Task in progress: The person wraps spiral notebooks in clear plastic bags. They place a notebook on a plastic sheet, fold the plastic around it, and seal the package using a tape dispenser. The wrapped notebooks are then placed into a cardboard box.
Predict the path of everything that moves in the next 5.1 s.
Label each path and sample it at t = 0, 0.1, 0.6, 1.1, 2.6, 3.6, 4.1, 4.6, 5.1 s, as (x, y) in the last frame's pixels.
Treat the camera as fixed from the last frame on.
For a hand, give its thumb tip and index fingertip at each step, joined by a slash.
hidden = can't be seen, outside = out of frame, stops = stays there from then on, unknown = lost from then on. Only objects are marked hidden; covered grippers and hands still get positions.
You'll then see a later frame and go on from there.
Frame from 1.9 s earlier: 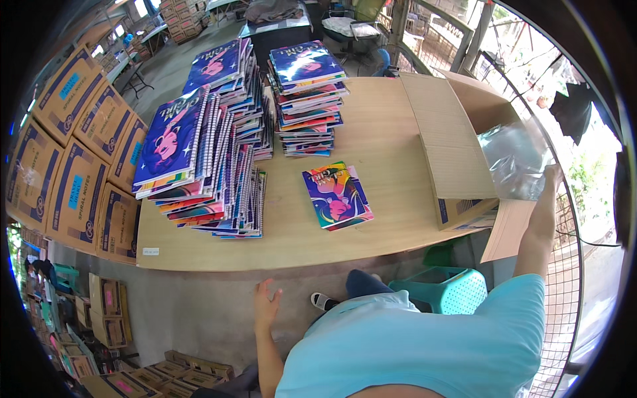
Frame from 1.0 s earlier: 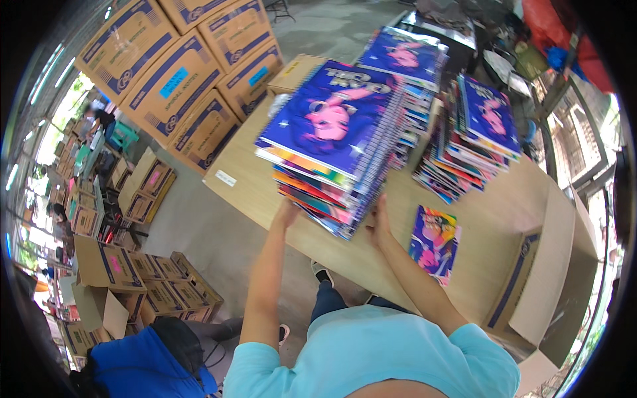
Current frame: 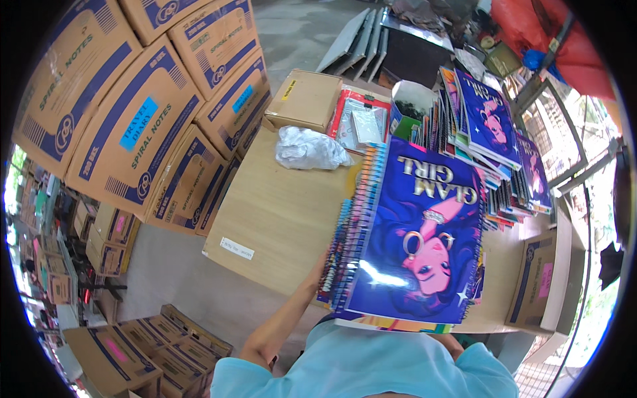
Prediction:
stack of purple spiral notebooks: (408, 239) (390, 235) (299, 182) (284, 159) (302, 176) stops
small pile of colorful booklets: (469, 274) (469, 274) (469, 274) (469, 274) (514, 234) stops
open cardboard box with pink label: (547, 279) (547, 279) (547, 279) (547, 279) (547, 279) (558, 280) (554, 282) (554, 282) (557, 287)
left hand: (327, 248)/(342, 248) (310, 251)/(326, 251) (252, 215)/(269, 214) (233, 184)/(249, 184) (510, 236)/(503, 220) (439, 266)/(434, 249) (448, 268)/(445, 248) (548, 367)/(568, 348) (526, 325)/(531, 322)
right hand: (437, 282)/(419, 276) (426, 278)/(407, 270) (351, 215)/(333, 209) (332, 186)/(330, 183) (512, 250)/(518, 243) (590, 267)/(596, 269) (511, 299)/(515, 284) (528, 375)/(529, 378) (579, 309)/(581, 306)

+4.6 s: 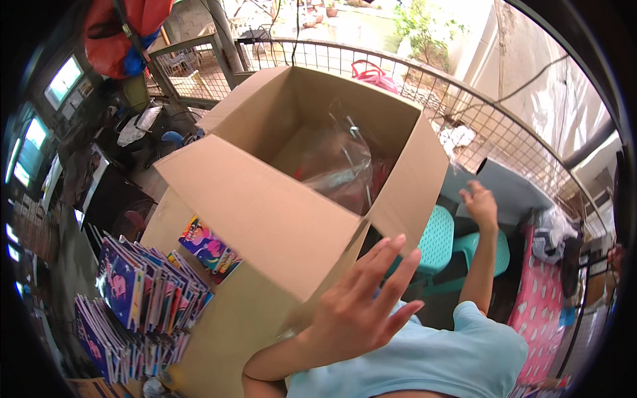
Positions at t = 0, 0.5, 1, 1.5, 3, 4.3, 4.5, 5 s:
open cardboard box with pink label: (304, 174) (303, 171) (288, 175) (273, 202) (306, 191) (343, 192) (340, 194) (333, 165)
black tape dispenser: hidden hidden (283, 111) (280, 107) (421, 263) (265, 305) stops
left hand: (416, 309)/(406, 248) (322, 286)/(315, 285) (325, 318)/(312, 332) (309, 354)/(298, 362) (308, 280)/(288, 273) (377, 239)/(336, 216) (387, 250)/(342, 221) (401, 192)/(370, 149)
right hand: (460, 195)/(467, 188) (388, 78)/(384, 73) (306, 118)/(312, 103) (291, 112)/(297, 97) (470, 257)/(456, 209) (442, 189)/(442, 173) (440, 189)/(437, 172) (433, 176)/(425, 149)

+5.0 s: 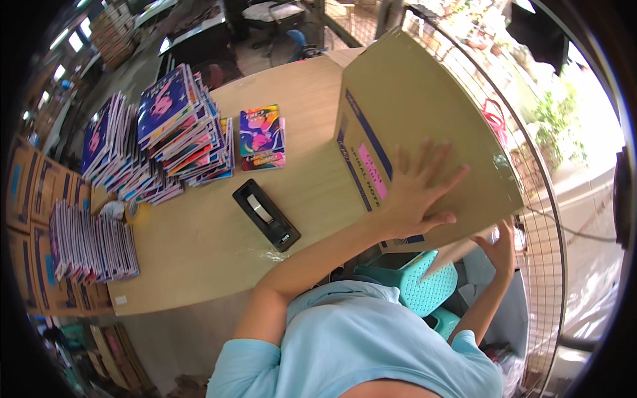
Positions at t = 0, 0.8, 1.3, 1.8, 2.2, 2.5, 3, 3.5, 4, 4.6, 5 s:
open cardboard box with pink label: (423, 154) (410, 157) stops
black tape dispenser: (266, 215) (266, 215) (266, 209) (335, 174) stops
bunch of clear plastic sheets: (441, 183) (441, 183) (441, 183) (441, 183) (441, 183) (441, 183) (408, 189) (455, 140) (179, 58) (272, 222) (271, 219)
left hand: (457, 218)/(464, 164) (72, 167)/(54, 134) (75, 177)/(58, 141) (83, 169)/(67, 134) (93, 233)/(56, 172) (306, 307)/(255, 156) (269, 283)/(199, 236) (211, 302)/(163, 260) (131, 238)/(126, 218) (178, 258)/(183, 250) (252, 258)/(253, 232)
right hand: (481, 237)/(494, 211) (387, 377)/(370, 353) (281, 239)/(304, 214) (334, 204)/(360, 194) (344, 327)/(328, 298) (476, 181)/(477, 161) (433, 177)/(444, 171) (480, 118)/(479, 116) unknown

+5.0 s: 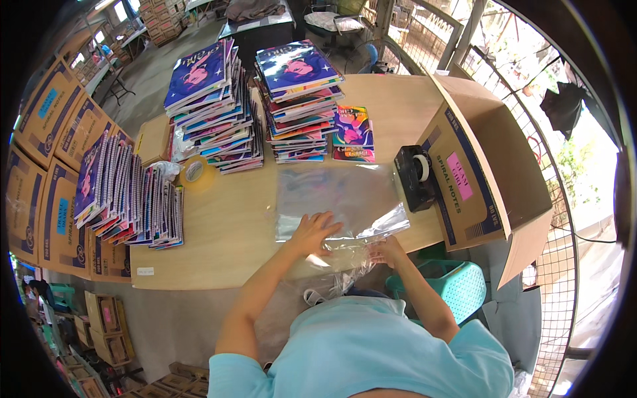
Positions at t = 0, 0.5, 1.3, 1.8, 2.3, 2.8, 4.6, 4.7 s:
stack of purple spiral notebooks: (299, 99) (299, 99) (299, 99) (299, 99) (296, 86) (302, 67) (294, 75) (294, 75)
bunch of clear plastic sheets: (340, 214) (342, 225) (333, 231) (339, 221) (339, 221) (339, 221) (329, 215) (329, 217)
left hand: (330, 247)/(337, 220) (281, 196)/(276, 192) (299, 245)/(305, 229) (263, 170)/(278, 172) (266, 151)/(277, 144) (268, 126)/(280, 115) (326, 257)/(324, 216) (327, 249)/(323, 213)
right hand: (369, 245)/(372, 244) (384, 243)/(397, 235) (368, 228)/(359, 210) (341, 145)/(325, 151) (337, 138)/(321, 140) (336, 116)/(322, 125) (389, 293)/(377, 274) (386, 288)/(375, 270)

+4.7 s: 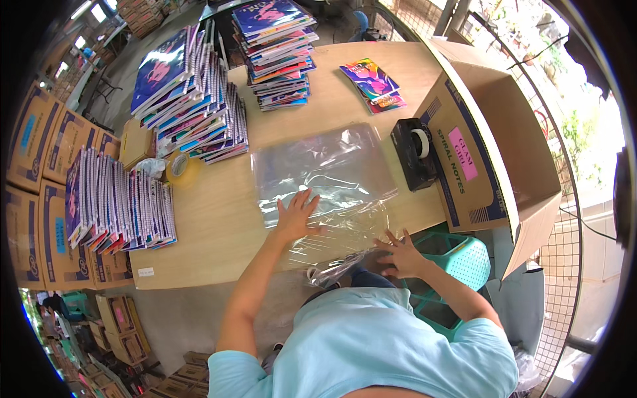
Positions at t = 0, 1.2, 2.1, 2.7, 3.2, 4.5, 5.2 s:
bunch of clear plastic sheets: (324, 196) (339, 200) (328, 178) (344, 211) (345, 222) (322, 185) (323, 185)
left hand: (323, 233)/(317, 195) (316, 188)/(316, 174) (291, 127)/(293, 128) (302, 175)/(298, 168) (314, 208)/(314, 199) (339, 219)/(334, 187) (317, 239)/(314, 216)
right hand: (386, 271)/(375, 253) (325, 168)/(324, 170) (355, 222)/(350, 219) (379, 263)/(376, 261) (376, 253)/(374, 253) (358, 254)/(352, 224) (416, 261)/(403, 223)

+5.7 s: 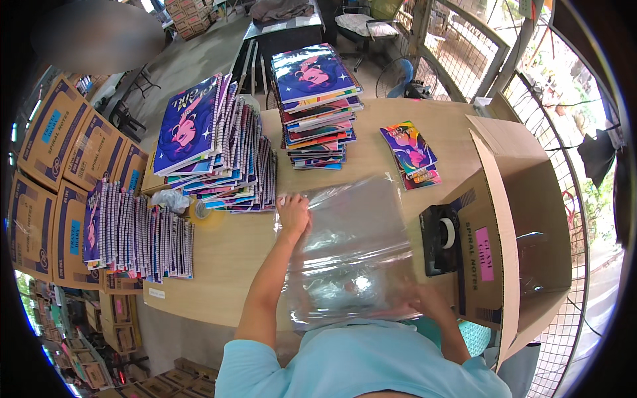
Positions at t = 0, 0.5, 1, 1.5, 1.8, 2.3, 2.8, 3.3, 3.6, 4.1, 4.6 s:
left hand: (305, 208)/(308, 199) (317, 291)/(322, 286) (340, 270)/(343, 244) (347, 296)/(355, 268) (344, 324)/(350, 313) (333, 203)/(331, 202) (355, 279)/(366, 267) (348, 278)/(349, 249) (315, 312)/(309, 280) (318, 331)/(318, 304) (299, 333)/(292, 298)
right hand: (406, 309)/(404, 283) (369, 280)/(356, 274) (364, 331)/(349, 321) (365, 322)/(367, 299) (380, 319)/(394, 298) (354, 317)/(352, 293) (354, 328)/(348, 307) (371, 342)/(369, 338) (371, 342)/(367, 339) (379, 331)/(379, 300) (403, 312)/(393, 295)

